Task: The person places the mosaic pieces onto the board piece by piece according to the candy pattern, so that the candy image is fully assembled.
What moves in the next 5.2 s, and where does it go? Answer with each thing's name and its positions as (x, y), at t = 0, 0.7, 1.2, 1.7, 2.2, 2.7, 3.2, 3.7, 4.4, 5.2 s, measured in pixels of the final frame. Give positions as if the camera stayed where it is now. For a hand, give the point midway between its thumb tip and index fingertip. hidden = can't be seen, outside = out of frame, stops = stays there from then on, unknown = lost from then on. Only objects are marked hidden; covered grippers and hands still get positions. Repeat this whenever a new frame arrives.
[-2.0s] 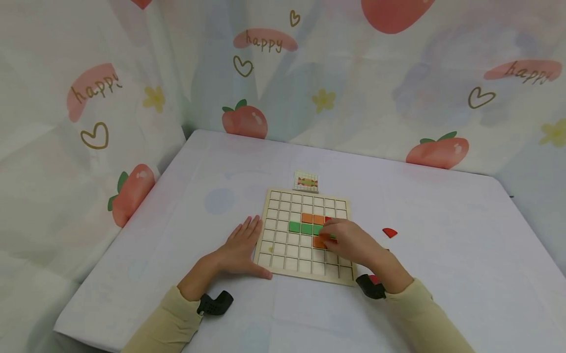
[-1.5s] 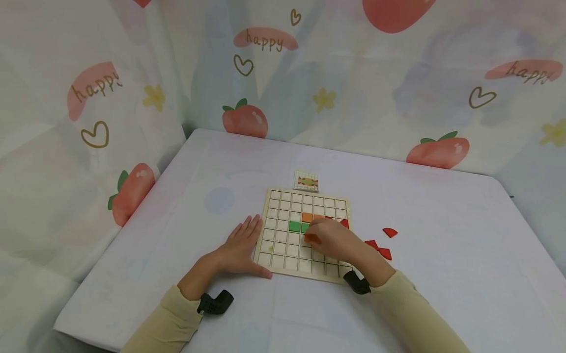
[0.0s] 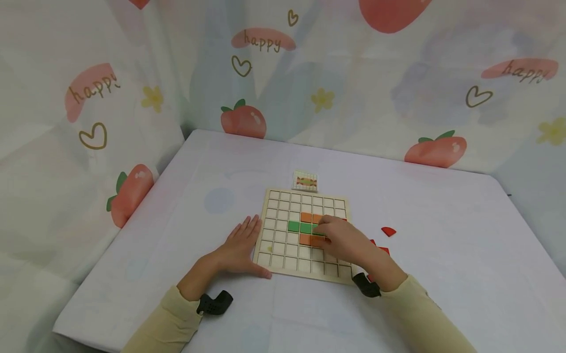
red quarter-circle tile: (371, 242) (371, 242) (371, 242) (371, 242) (365, 237) (347, 234) (330, 232) (310, 234) (294, 236) (292, 237)
right hand: (325, 242) (352, 239) (368, 241) (376, 245) (370, 240) (354, 236) (336, 236) (316, 238) (303, 241) (300, 242)

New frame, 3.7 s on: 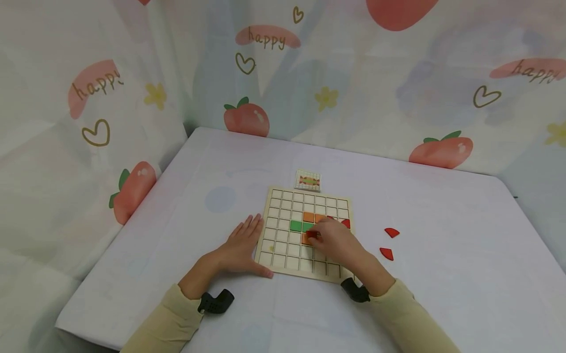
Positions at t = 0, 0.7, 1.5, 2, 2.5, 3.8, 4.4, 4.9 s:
red quarter-circle tile: (312, 234) (297, 236) stops
right hand: (319, 239) (305, 241) (303, 242) (304, 241) (327, 233) (379, 223) (394, 227) (398, 234)

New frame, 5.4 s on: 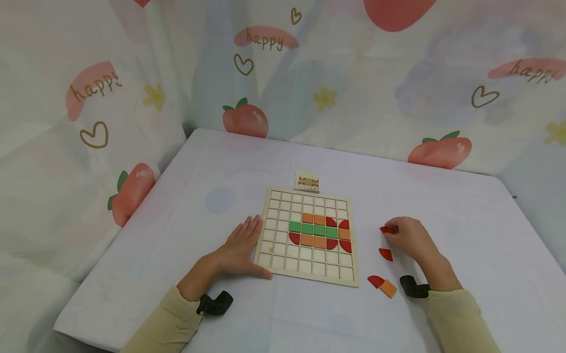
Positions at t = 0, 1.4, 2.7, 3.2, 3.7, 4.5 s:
red quarter-circle tile: (387, 229) (333, 217) (301, 216) (297, 217) stops
right hand: (393, 232) (340, 220) (309, 218) (304, 218) (304, 220) (316, 218)

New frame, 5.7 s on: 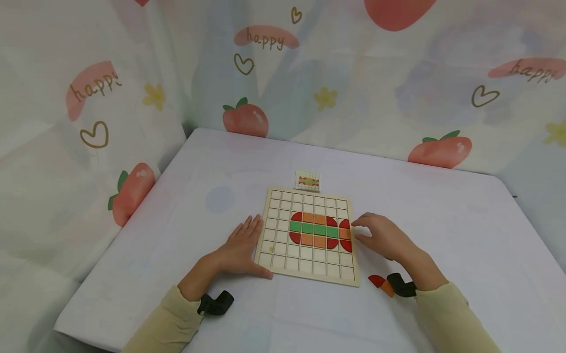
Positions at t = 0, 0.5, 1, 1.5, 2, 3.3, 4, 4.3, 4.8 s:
orange square tile: (387, 288) (387, 288) (387, 288) (387, 288) (388, 287) (371, 259) (343, 245) (334, 243) (325, 240)
right hand: (362, 232) (374, 243) (382, 254) (389, 270) (391, 288) (374, 264) (347, 250) (339, 247) (330, 243)

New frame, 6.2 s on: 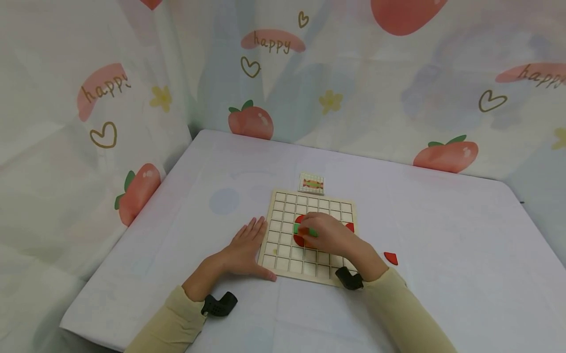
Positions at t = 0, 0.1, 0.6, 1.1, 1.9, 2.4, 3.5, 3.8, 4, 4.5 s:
orange square tile: (303, 231) (301, 231) (292, 229) (287, 228) stops
right hand: (310, 237) (308, 236) (299, 233) (295, 231) (295, 232) (301, 231) (330, 235) (343, 237) (354, 239) (380, 245)

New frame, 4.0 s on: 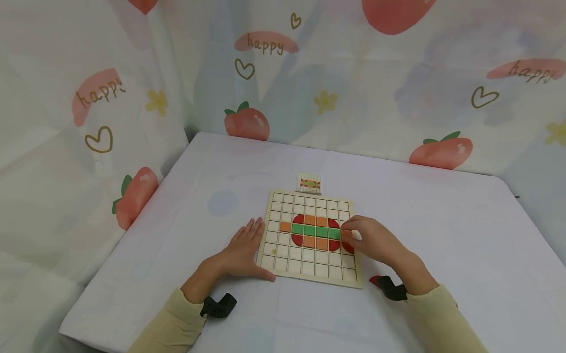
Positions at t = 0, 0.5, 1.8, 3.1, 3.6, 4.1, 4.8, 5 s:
red quarter-circle tile: hidden hidden (385, 250) (335, 223) (317, 219) (299, 214) (290, 213) (289, 212)
right hand: (350, 238) (377, 242) (389, 253) (342, 226) (324, 221) (307, 215) (298, 215) (298, 215)

